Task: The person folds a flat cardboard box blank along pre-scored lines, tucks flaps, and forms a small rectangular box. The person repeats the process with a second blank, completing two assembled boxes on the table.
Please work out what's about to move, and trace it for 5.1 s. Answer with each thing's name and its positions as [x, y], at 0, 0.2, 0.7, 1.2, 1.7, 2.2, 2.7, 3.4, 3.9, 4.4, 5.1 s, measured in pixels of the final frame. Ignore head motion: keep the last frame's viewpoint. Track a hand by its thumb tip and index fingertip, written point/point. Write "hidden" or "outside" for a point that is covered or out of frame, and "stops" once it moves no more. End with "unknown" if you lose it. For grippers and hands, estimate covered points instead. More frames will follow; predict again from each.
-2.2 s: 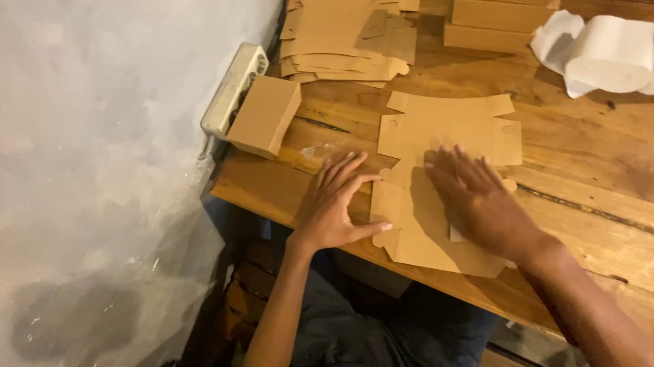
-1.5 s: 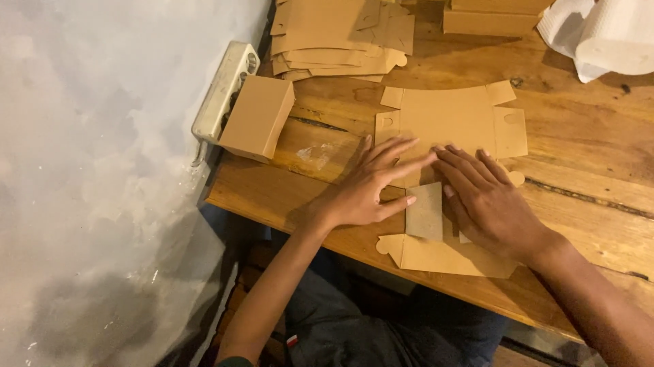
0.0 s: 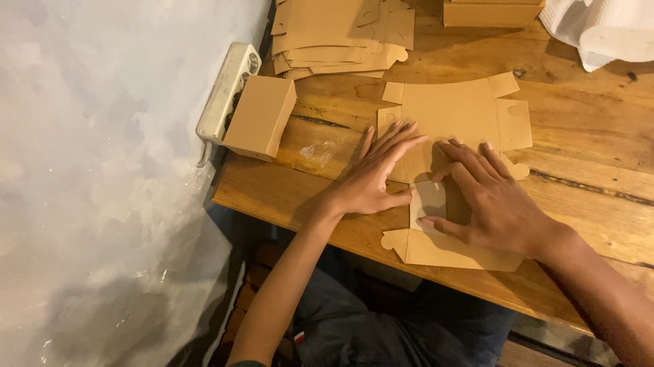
flat brown cardboard box blank: [454, 173] [453, 172] [453, 172] [453, 173] [453, 173] [452, 172] [452, 173] [457, 173] [469, 186] [455, 128] [408, 166]
left hand: [418, 194]/[428, 139] [418, 192]/[428, 138] [415, 231]/[427, 139] [415, 199]/[429, 142] [418, 201]/[428, 140] [416, 228]/[427, 141] [417, 192]/[424, 145] [413, 226]/[433, 166] [410, 213]/[413, 199] [375, 115]/[365, 103] [399, 108]/[383, 63]
right hand: [427, 224]/[435, 173] [427, 226]/[437, 167] [426, 224]/[437, 171] [426, 225]/[433, 169] [427, 225]/[433, 164] [427, 225]/[435, 170] [494, 185]/[457, 177] [525, 186]/[502, 178] [538, 204]/[534, 192] [519, 202]/[512, 209] [517, 157]/[496, 163]

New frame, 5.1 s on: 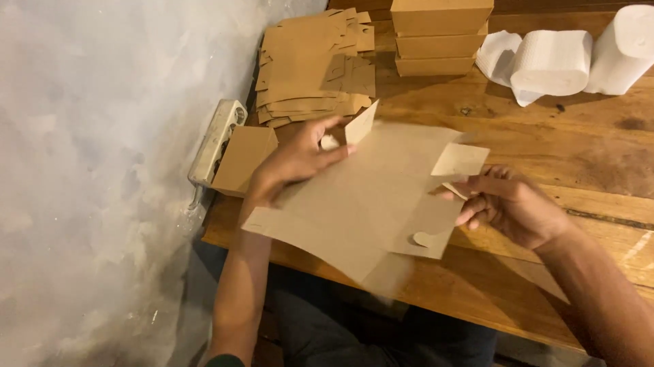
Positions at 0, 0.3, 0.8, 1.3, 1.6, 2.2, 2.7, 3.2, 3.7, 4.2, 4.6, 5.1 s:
flat brown cardboard box blank: [370, 199] [385, 190] [403, 188] [410, 178] [403, 186] stops
left hand: [354, 150]/[341, 114] [372, 154]/[384, 133] [396, 144]/[411, 124] [448, 222]/[442, 135] [435, 236]/[451, 140] [438, 235]/[457, 153] [446, 211]/[454, 153] stops
right hand: [459, 185]/[445, 191] [465, 169]/[464, 170] [483, 157]/[490, 152] [504, 173]/[506, 180] [486, 181]/[475, 173] [473, 226]/[479, 133] [460, 211]/[494, 126] [467, 160]/[508, 119] [465, 214]/[505, 126] [463, 209]/[505, 125] [468, 161]/[504, 130] [465, 211]/[502, 128]

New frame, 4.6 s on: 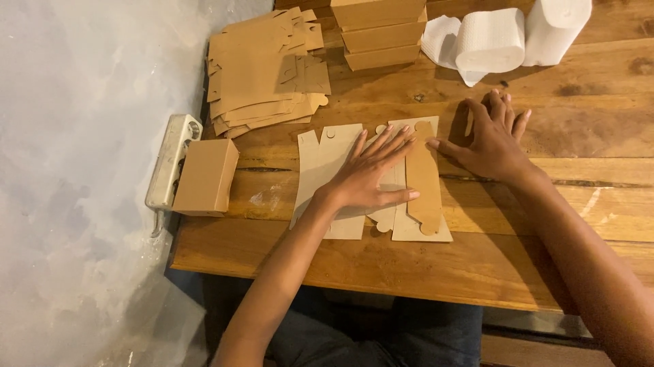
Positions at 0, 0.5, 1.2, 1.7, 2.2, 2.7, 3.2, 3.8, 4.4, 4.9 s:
right hand: [429, 144]/[459, 108] [433, 193]/[456, 107] [431, 182]/[456, 103] [431, 141]/[458, 105] [427, 165]/[461, 104] [432, 212]/[449, 112] [427, 194]/[446, 109] [430, 145]/[463, 97] [428, 193]/[451, 108] [488, 177]/[446, 111]

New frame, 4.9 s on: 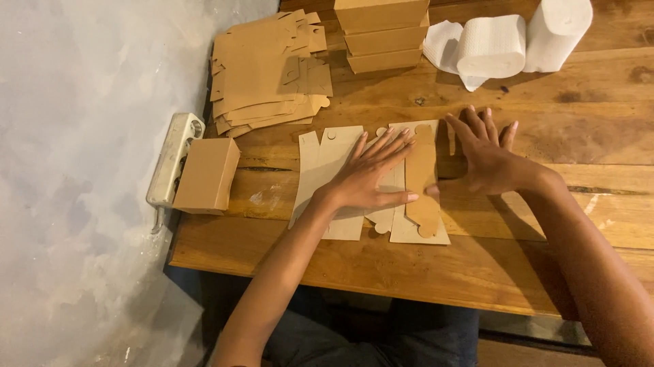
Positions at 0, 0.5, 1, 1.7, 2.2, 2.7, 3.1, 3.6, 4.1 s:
flat brown cardboard box blank: [369, 182] [370, 182] [370, 183] [369, 184] [372, 185] [400, 132] [379, 138] [375, 184] [364, 186]
left hand: [415, 199]/[416, 142] [418, 203]/[415, 145] [415, 198]/[416, 142] [414, 192]/[413, 140] [378, 161]/[377, 126] [287, 111]/[339, 118] [270, 102]/[318, 106] [375, 153]/[372, 123] [409, 193]/[412, 134]
right hand: [486, 181]/[446, 115] [431, 145]/[444, 113] [431, 202]/[441, 121] [430, 162]/[427, 121] [438, 182]/[409, 164] [468, 114]/[475, 100] [450, 138]/[454, 133] [452, 173]/[447, 176] [438, 182]/[421, 176]

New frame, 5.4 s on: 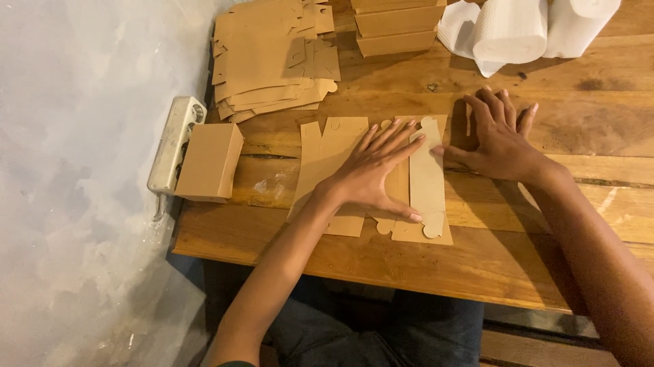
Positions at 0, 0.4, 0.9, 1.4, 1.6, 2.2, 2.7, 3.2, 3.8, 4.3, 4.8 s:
right hand: [439, 151]/[464, 98] [434, 194]/[457, 100] [434, 201]/[452, 102] [438, 138]/[474, 88] [437, 150]/[464, 94] [430, 210]/[442, 110] [434, 163]/[455, 104] [432, 174]/[451, 106] [431, 214]/[436, 114] [436, 141]/[461, 100] [431, 199]/[446, 105]

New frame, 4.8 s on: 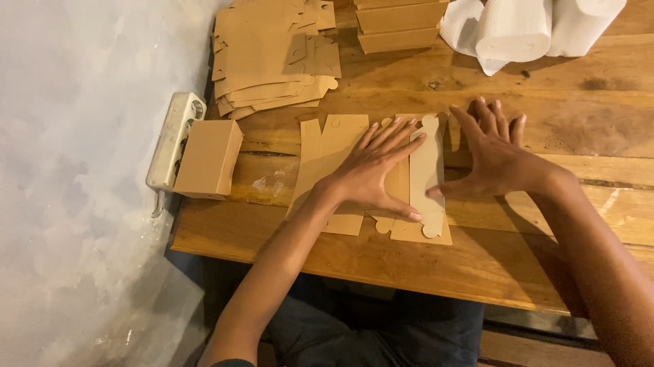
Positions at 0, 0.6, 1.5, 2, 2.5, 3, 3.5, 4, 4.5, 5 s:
flat brown cardboard box blank: [370, 176] [370, 176] [370, 177] [370, 178] [371, 178] [369, 177] [377, 139] [389, 142] [390, 168] [423, 139]
left hand: [414, 220]/[425, 134] [414, 220]/[425, 133] [415, 220]/[426, 134] [414, 220]/[425, 133] [418, 220]/[412, 116] [416, 209]/[404, 108] [302, 110]/[349, 113] [329, 146]/[331, 123] [327, 136]/[312, 113] [371, 142]/[376, 117]
right hand: [431, 198]/[448, 103] [434, 169]/[459, 95] [431, 212]/[429, 117] [436, 159]/[445, 105] [453, 173]/[410, 166] [442, 175]/[431, 172] [484, 108]/[497, 99] [479, 148]/[478, 104] [472, 146]/[467, 149] [513, 176]/[503, 165]

